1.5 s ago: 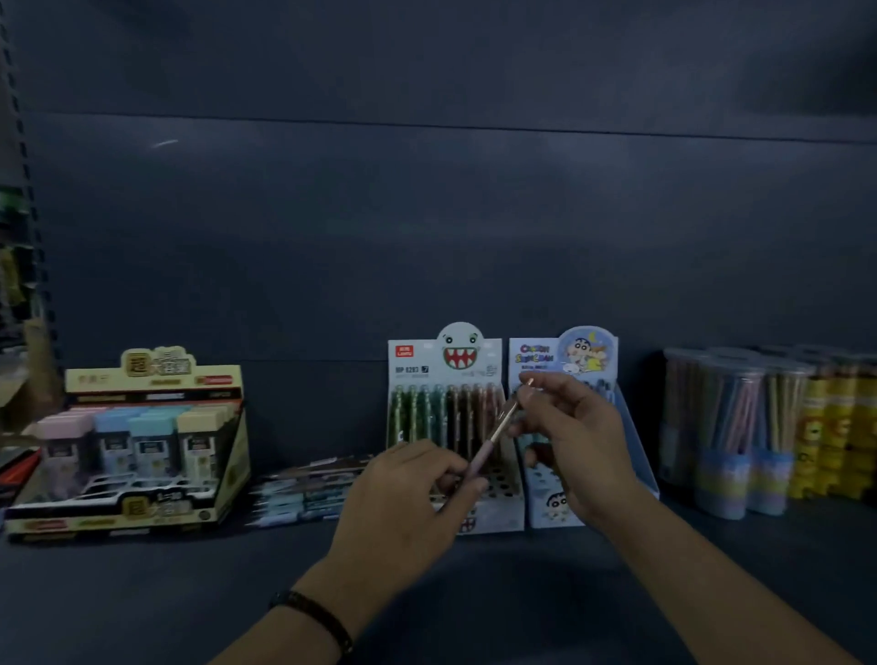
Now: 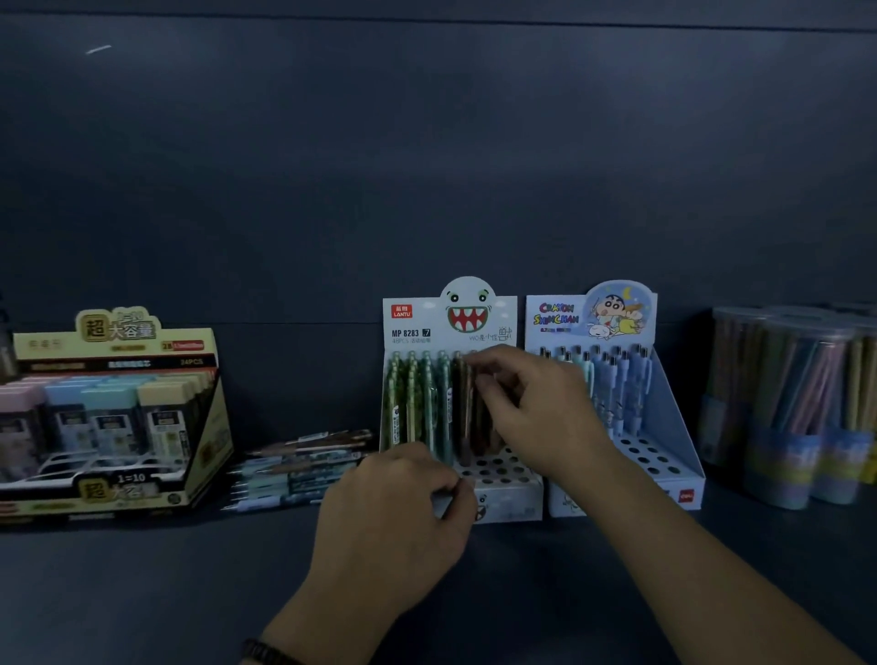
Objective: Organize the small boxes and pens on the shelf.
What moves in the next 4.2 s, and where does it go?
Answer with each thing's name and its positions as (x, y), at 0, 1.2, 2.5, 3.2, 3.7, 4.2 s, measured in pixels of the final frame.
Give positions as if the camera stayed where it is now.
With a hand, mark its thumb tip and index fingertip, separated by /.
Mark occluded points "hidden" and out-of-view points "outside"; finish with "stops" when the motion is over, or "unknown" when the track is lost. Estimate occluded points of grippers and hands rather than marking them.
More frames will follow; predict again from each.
blue cartoon pen: hidden (317, 496) (447, 445) (668, 383) (641, 401) (640, 402)
left hand: (471, 476)/(453, 501) (287, 512)/(297, 499) (409, 481)/(422, 462) (631, 505)/(626, 462) (626, 503)/(629, 461) (618, 508)/(629, 466)
right hand: (482, 375)/(462, 356) (393, 509)/(392, 519) (481, 418)/(483, 387) (686, 342)/(696, 317) (651, 364)/(651, 335) (676, 387)/(647, 345)

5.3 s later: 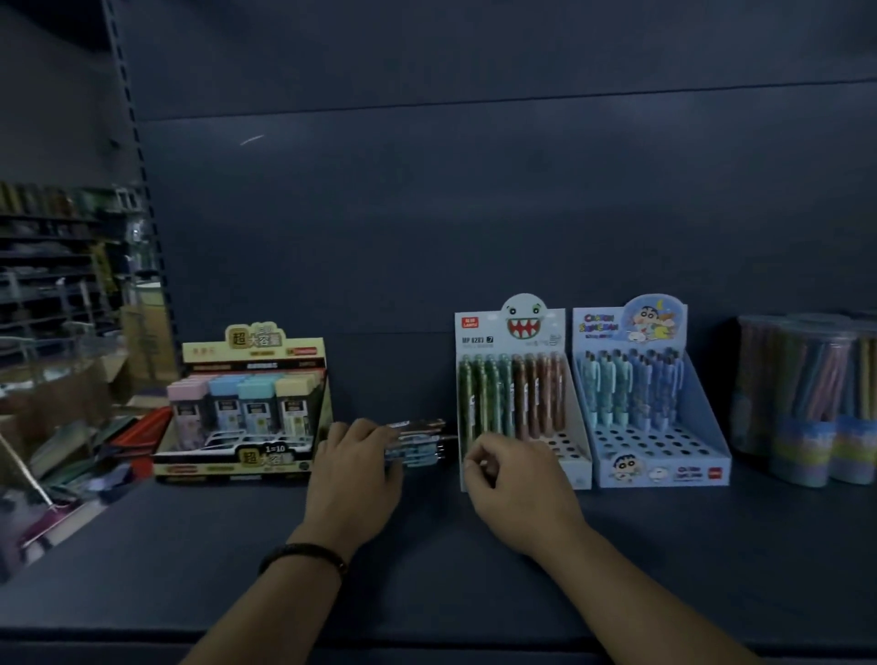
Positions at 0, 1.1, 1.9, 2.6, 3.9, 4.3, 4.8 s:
translucent pink pen: hidden (418, 462) (433, 458) (556, 393) (563, 397) hidden hidden
mint green cartoon pen: hidden (405, 489) (405, 489) (405, 489) (405, 489) (395, 495) (383, 501)
left hand: (395, 462)/(395, 436) (392, 451)/(401, 454) (409, 450)/(409, 449) (543, 434)/(547, 420) (558, 473)/(570, 459) (470, 446)/(489, 444) (353, 487)/(375, 475)
right hand: (470, 462)/(474, 474) (472, 464)/(479, 482) (472, 454)/(477, 461) (582, 349)/(588, 333) (578, 377)/(559, 349) (527, 402)/(520, 403) (430, 504)/(431, 493)

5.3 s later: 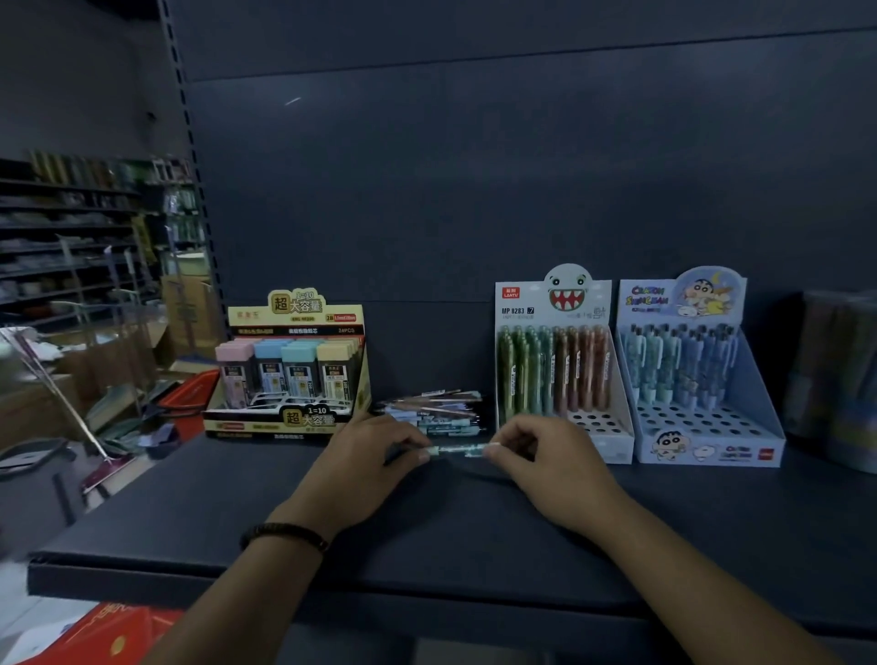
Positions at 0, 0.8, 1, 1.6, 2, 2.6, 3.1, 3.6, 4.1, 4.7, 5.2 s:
mint green cartoon pen: (458, 451) (660, 366) (694, 349) (675, 360) (664, 370) hidden hidden hidden hidden hidden hidden
mint green cartoon pen: hidden hidden hidden hidden hidden hidden (451, 423) (449, 421) (510, 420) (588, 372) (693, 348)
left hand: (427, 451)/(430, 449) (612, 406)/(616, 412) (653, 396)/(648, 392) (662, 437)/(661, 429) (658, 438)/(661, 428) (634, 401)/(637, 391) (429, 430)/(435, 406) (429, 435)/(437, 419) (484, 433)/(497, 416) (558, 406)/(570, 384) (671, 404)/(664, 384)
right hand: (485, 447)/(493, 455) (673, 335)/(683, 306) (708, 309)/(713, 279) (667, 334)/(667, 304) (672, 349)/(647, 323) (655, 357)/(643, 338) (533, 420)/(528, 428) (531, 429)/(528, 437) (524, 417)/(527, 415) (615, 355)/(622, 351) (726, 307)/(733, 287)

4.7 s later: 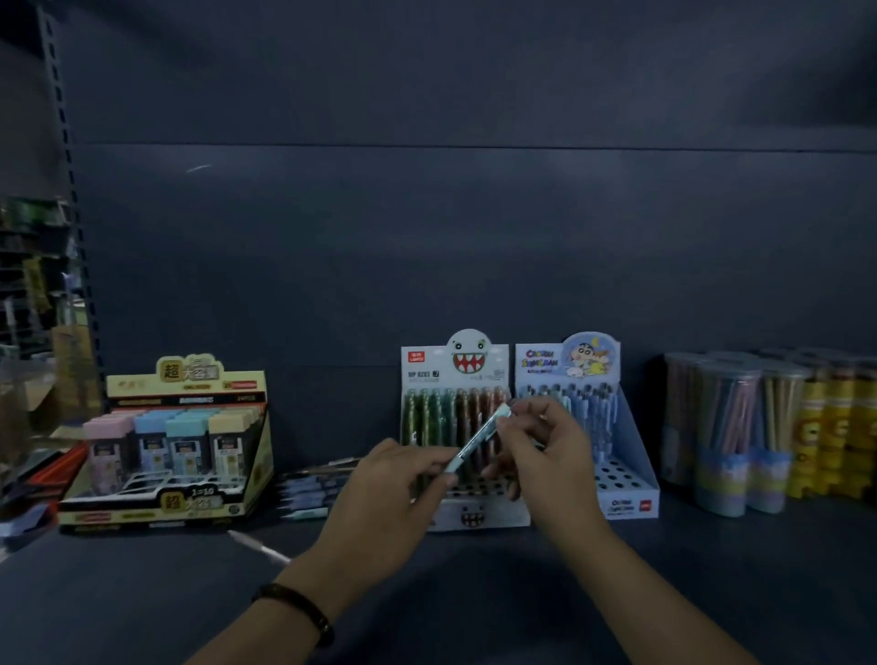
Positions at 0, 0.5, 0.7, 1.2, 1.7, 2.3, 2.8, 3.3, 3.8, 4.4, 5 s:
mint green cartoon pen: (478, 439) (575, 409) (577, 414) (569, 415) (556, 430) hidden hidden hidden hidden hidden hidden
translucent pink pen: (260, 548) (260, 548) (260, 548) (260, 548) (260, 548) (260, 548) (266, 553) (273, 558) (316, 522) (423, 464) (510, 416)
left hand: (451, 475)/(462, 452) (557, 465)/(551, 446) (561, 495)/(565, 462) (559, 508)/(565, 478) (558, 509)/(566, 480) (550, 496)/(557, 481) (324, 518)/(347, 510) (228, 561)/(260, 532) (268, 546)/(274, 543) (383, 520)/(401, 512) (488, 510)/(503, 493)
right hand: (502, 421)/(508, 418) (598, 371)/(602, 354) (595, 385)/(595, 364) (580, 393)/(576, 370) (579, 417)/(555, 391) (579, 424)/(562, 393) (399, 517)/(396, 521) (278, 574)/(299, 565) (342, 510)/(341, 518) (452, 433)/(448, 424) (528, 380)/(526, 358)

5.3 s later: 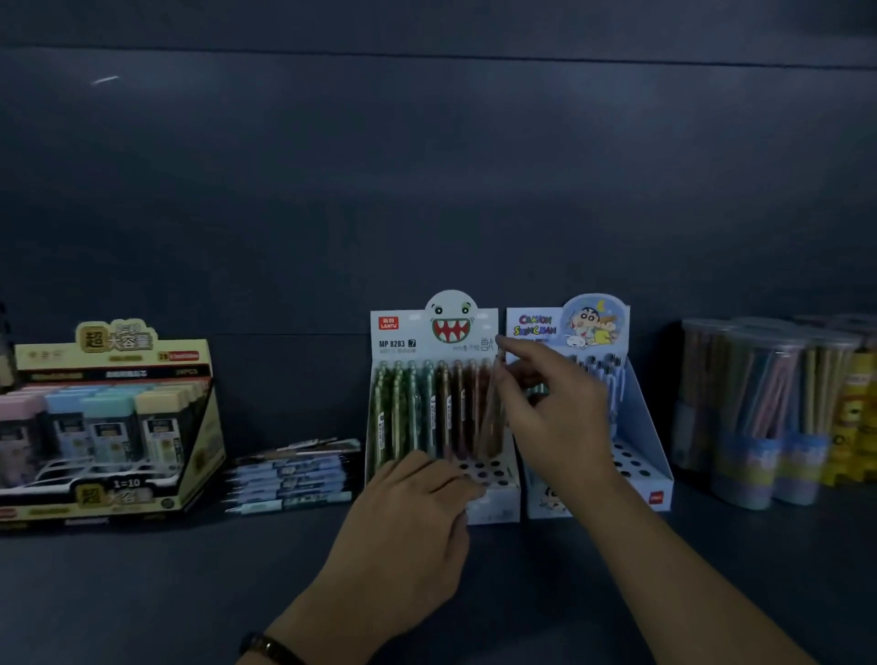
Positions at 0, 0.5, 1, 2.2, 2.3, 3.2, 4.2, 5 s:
translucent pink pen: (491, 400) (479, 416) hidden hidden hidden hidden hidden hidden
mint green cartoon pen: (290, 502) (290, 502) (290, 502) (341, 533) (347, 525) (538, 403) (586, 395) (568, 407)
left hand: (465, 514)/(486, 490) (463, 515)/(485, 487) (442, 496)/(451, 497) (292, 528)/(302, 532) (298, 529)/(305, 530) (516, 446)/(512, 452) (562, 496)/(576, 467) (561, 495)/(574, 465)
right hand: (502, 367)/(501, 336) (482, 390)/(474, 359) (467, 397)/(467, 361) (368, 538)/(361, 520) (359, 538)/(362, 523) (561, 381)/(560, 353) (592, 361)/(595, 338) (592, 396)/(579, 350)

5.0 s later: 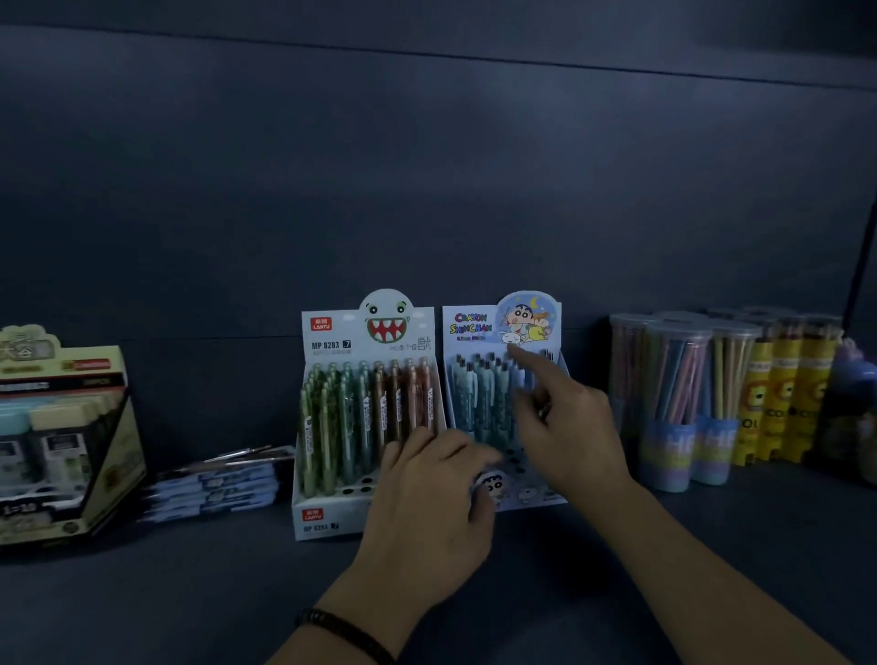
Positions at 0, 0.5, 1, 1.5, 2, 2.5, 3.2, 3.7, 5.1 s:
blue cartoon pen: hidden hidden (228, 501) (228, 530) (237, 505) (338, 442) (585, 376) (577, 381) (555, 402)
left hand: (491, 491)/(503, 460) (244, 503)/(249, 483) (192, 520)/(207, 495) (189, 525)/(211, 509) (218, 518)/(226, 503) (307, 490)/(319, 472) (548, 473)/(548, 427) (542, 499)/(560, 463) (542, 501)/(559, 459)
right hand: (523, 391)/(510, 346) (333, 479)/(326, 493) (281, 507)/(266, 516) (280, 514)/(267, 528) (260, 496)/(260, 495) (364, 416)/(368, 396) (603, 344)/(611, 308) (589, 358)/(597, 315) (574, 401)/(572, 342)

